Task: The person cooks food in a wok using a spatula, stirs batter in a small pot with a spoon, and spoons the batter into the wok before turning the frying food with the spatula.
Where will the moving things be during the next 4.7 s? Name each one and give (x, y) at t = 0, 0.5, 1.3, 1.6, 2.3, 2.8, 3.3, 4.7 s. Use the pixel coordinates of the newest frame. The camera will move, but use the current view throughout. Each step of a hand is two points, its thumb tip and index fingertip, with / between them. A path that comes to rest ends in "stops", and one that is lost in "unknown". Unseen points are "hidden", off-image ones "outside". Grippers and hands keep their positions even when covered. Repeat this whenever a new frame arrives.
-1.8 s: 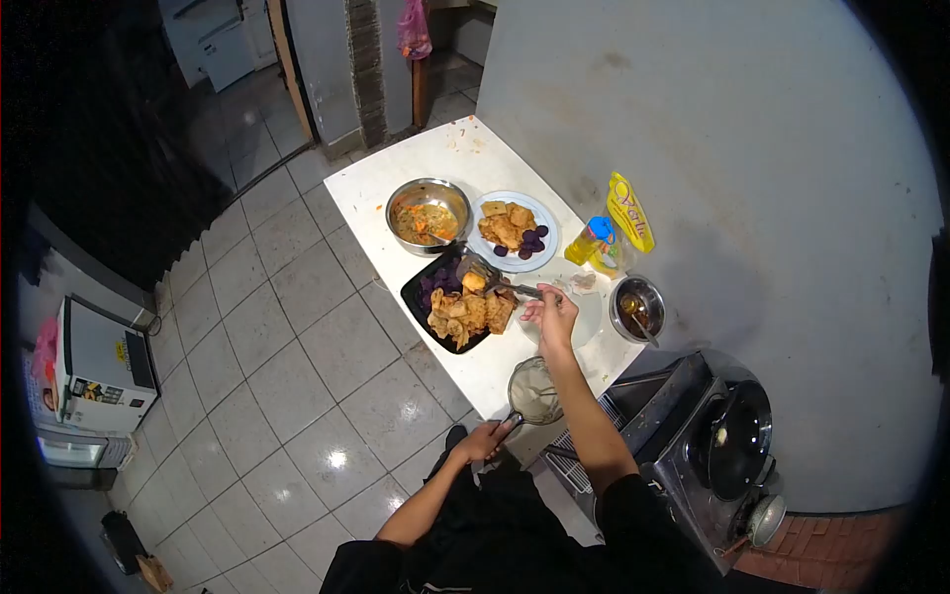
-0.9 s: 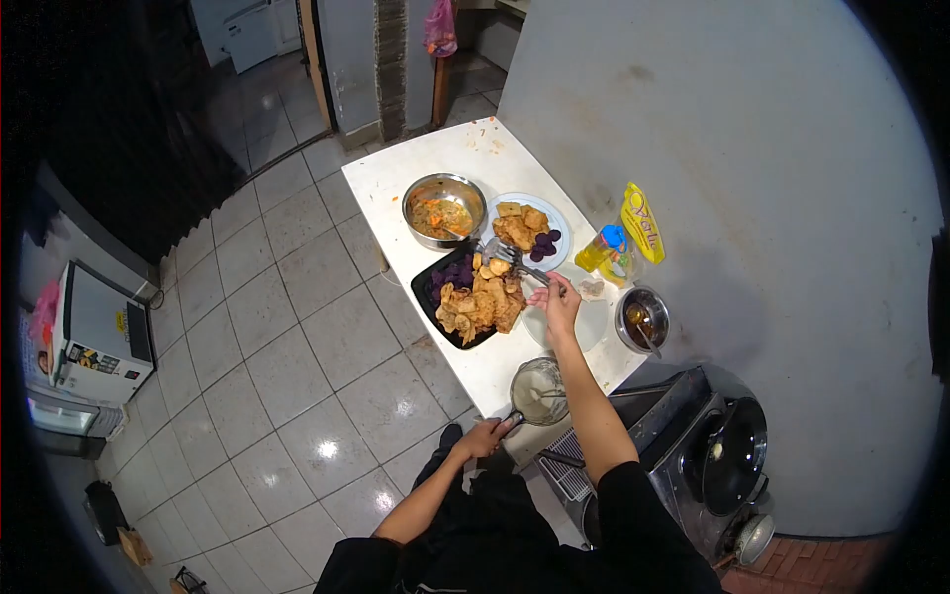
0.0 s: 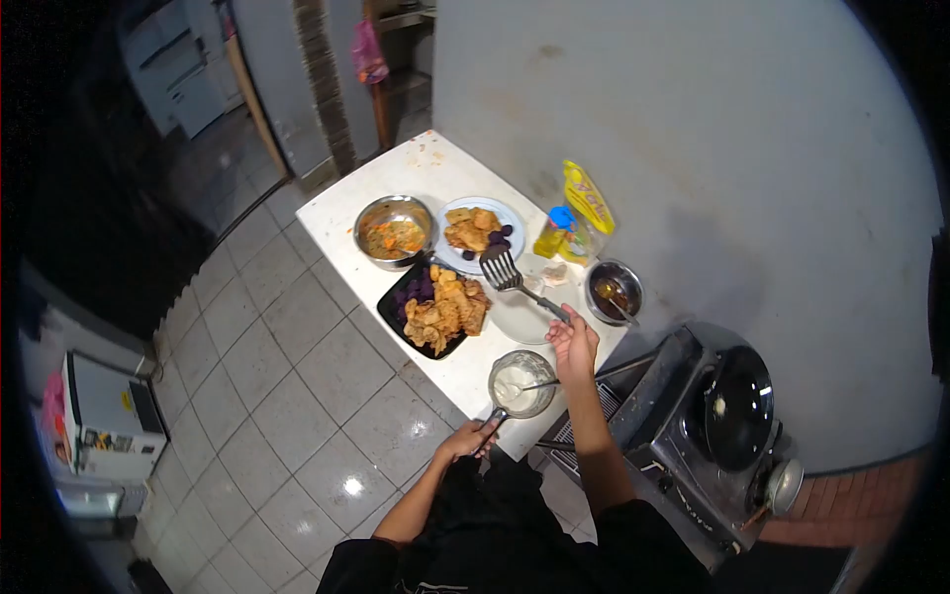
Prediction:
slotted metal spatula: (527, 293) (640, 369) (774, 451) (768, 443) (775, 440) (779, 436) (775, 445) (774, 442)
wire mesh strainer with handle: (521, 386) (536, 384) (563, 382) (557, 396) stops
left hand: (497, 421)/(494, 442) (516, 429)/(509, 434) (553, 432)/(548, 438) (555, 441)/(549, 450) stops
right hand: (575, 314)/(563, 306) (686, 418)/(671, 404) (797, 450)/(784, 459) (797, 423)/(785, 439) (800, 424)/(788, 435) stops

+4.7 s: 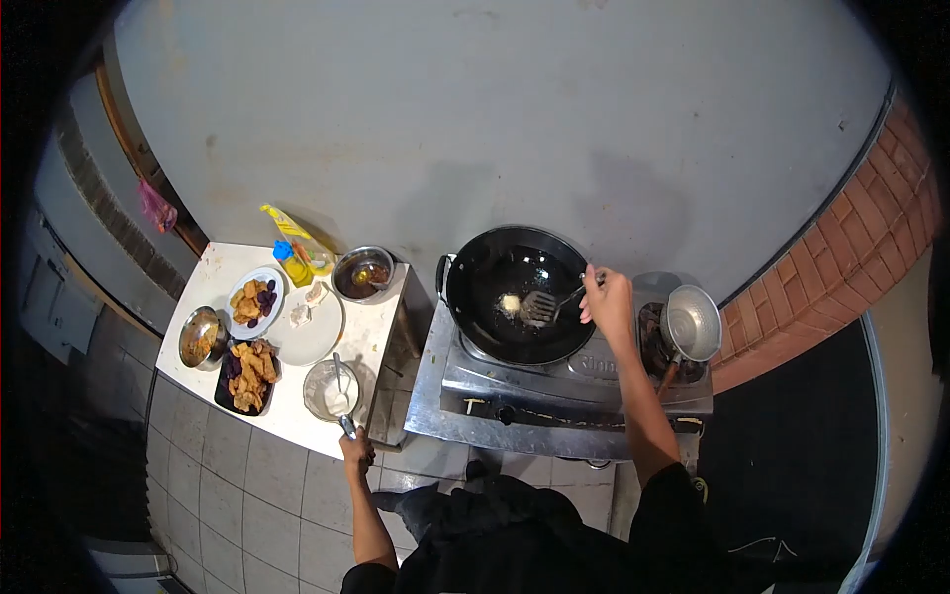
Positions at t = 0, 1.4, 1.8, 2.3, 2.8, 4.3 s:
slotted metal spatula: (561, 301) (561, 312) (546, 307) (528, 273) (569, 306) (535, 311)
small battered fritter: (511, 303) (511, 303) (504, 301) (481, 289) (507, 304) (511, 309)
right hand: (588, 267)/(585, 287) (589, 274)/(587, 295) (583, 275)/(576, 292) (562, 247)/(557, 269) (604, 273)/(598, 292) (569, 304)/(568, 312)

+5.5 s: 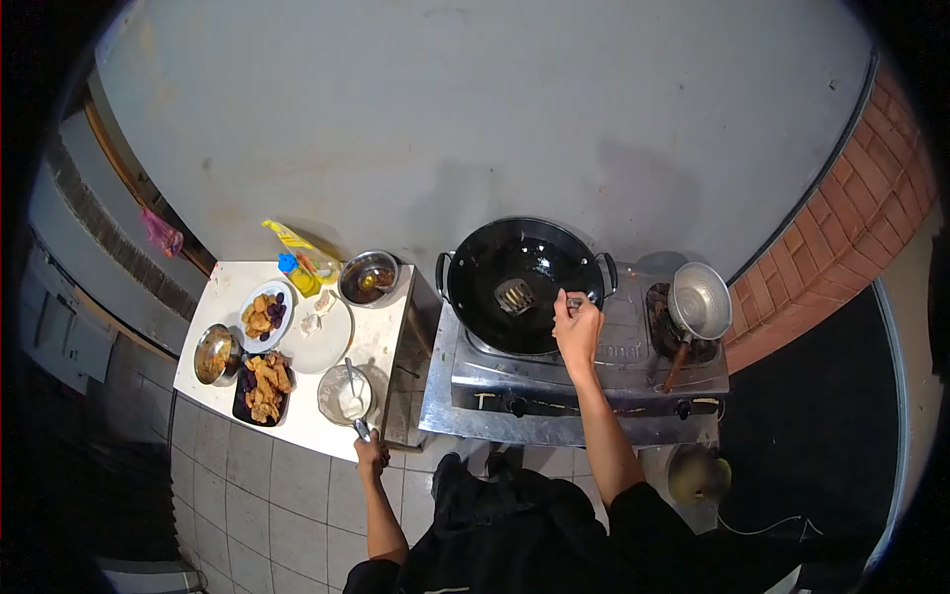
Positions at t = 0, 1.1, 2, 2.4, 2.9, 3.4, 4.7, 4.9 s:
slotted metal spatula: (537, 301) (544, 304) (562, 287) (559, 302) (558, 303) (565, 296) (529, 305) (529, 305)
right hand: (560, 292)/(562, 302) (578, 292)/(575, 303) (595, 299)/(590, 293) (602, 301)/(593, 300) (610, 303)/(600, 304) (601, 301)/(593, 304) (550, 302)/(549, 311) (552, 300)/(550, 311)

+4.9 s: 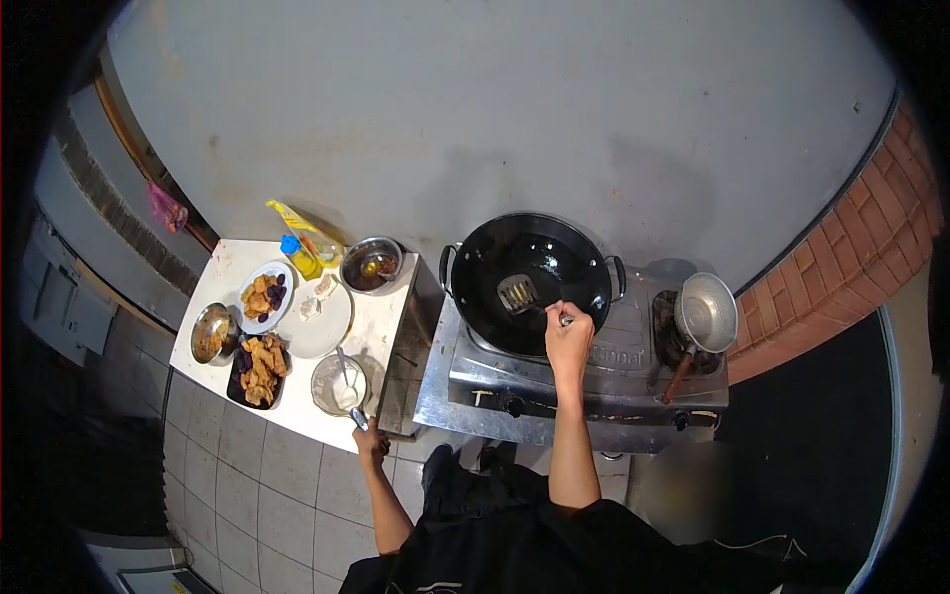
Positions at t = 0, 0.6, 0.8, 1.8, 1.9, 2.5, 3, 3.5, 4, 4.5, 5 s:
slotted metal spatula: (534, 306) (535, 305) (536, 306) (539, 301) (537, 303) (537, 302) (538, 302) (572, 299) (569, 317) (558, 312) (548, 309)
small battered fritter: (515, 293) (517, 294) (517, 294) (517, 293) (516, 294) (516, 292) (518, 294) (525, 303) (529, 305) (535, 301) (528, 297)
right hand: (558, 302)/(555, 313) (561, 301)/(558, 312) (560, 301)/(557, 313) (566, 302)/(559, 303) (563, 302)/(555, 304) (557, 300)/(557, 305) (559, 298)/(559, 305) (599, 295)/(595, 301) (600, 326)/(594, 322) (580, 315)/(575, 316) (574, 312)/(572, 314)

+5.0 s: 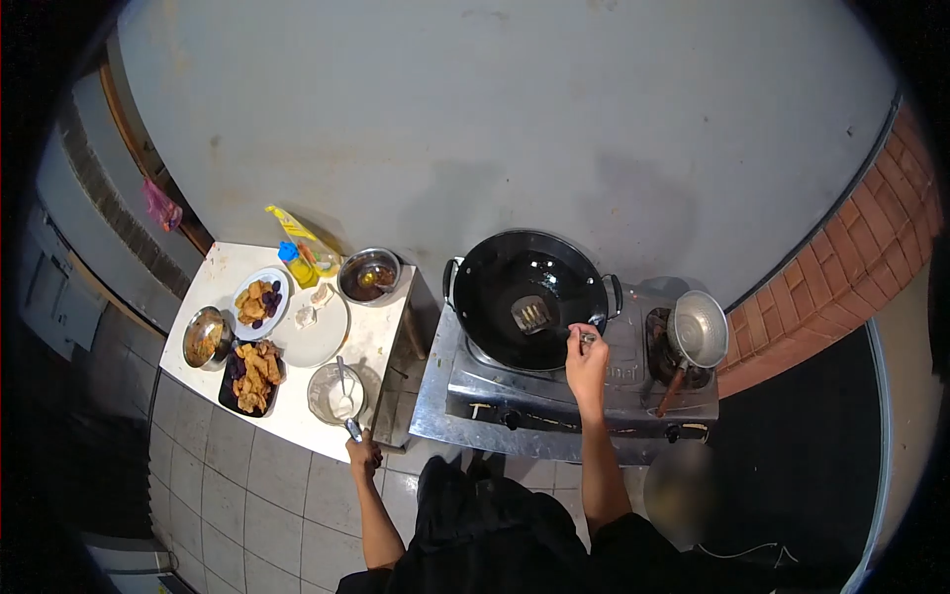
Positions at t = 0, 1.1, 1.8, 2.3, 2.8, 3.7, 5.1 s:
wire mesh strainer with handle: (337, 396) (340, 379) stops
left hand: (366, 427)/(368, 441) (366, 414)/(362, 429) stops
right hand: (574, 328)/(572, 330) (580, 352)/(576, 346) (579, 346)/(574, 342) (571, 347)/(567, 346) (569, 343)/(567, 346) (580, 345)/(576, 342) (580, 296)/(583, 302)

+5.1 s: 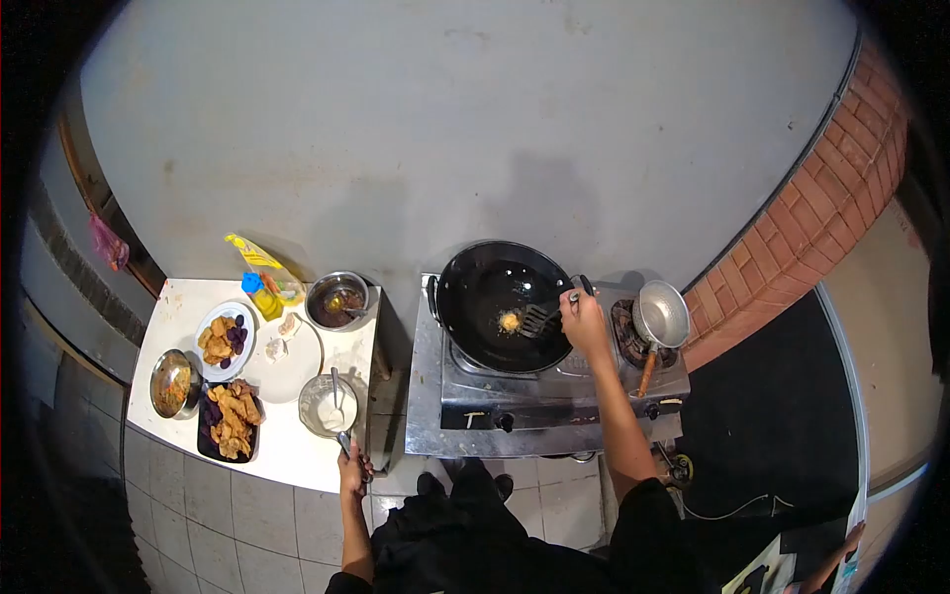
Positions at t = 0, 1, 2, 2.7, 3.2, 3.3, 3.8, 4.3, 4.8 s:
slotted metal spatula: (548, 316) (514, 321) (526, 333) (523, 332) (551, 310) (557, 313) (539, 333) stops
small battered fritter: (509, 321) (490, 319) (503, 322) (502, 322) (522, 295) (530, 297) (513, 320) (510, 314) (509, 312)
right hand: (564, 297)/(566, 303) (552, 318)/(545, 321) (563, 330)/(557, 334) (554, 331)/(552, 334) (594, 314)/(587, 314) (597, 317)/(591, 315) (580, 329)/(574, 333) (598, 328)/(584, 336) (599, 330)/(582, 338)

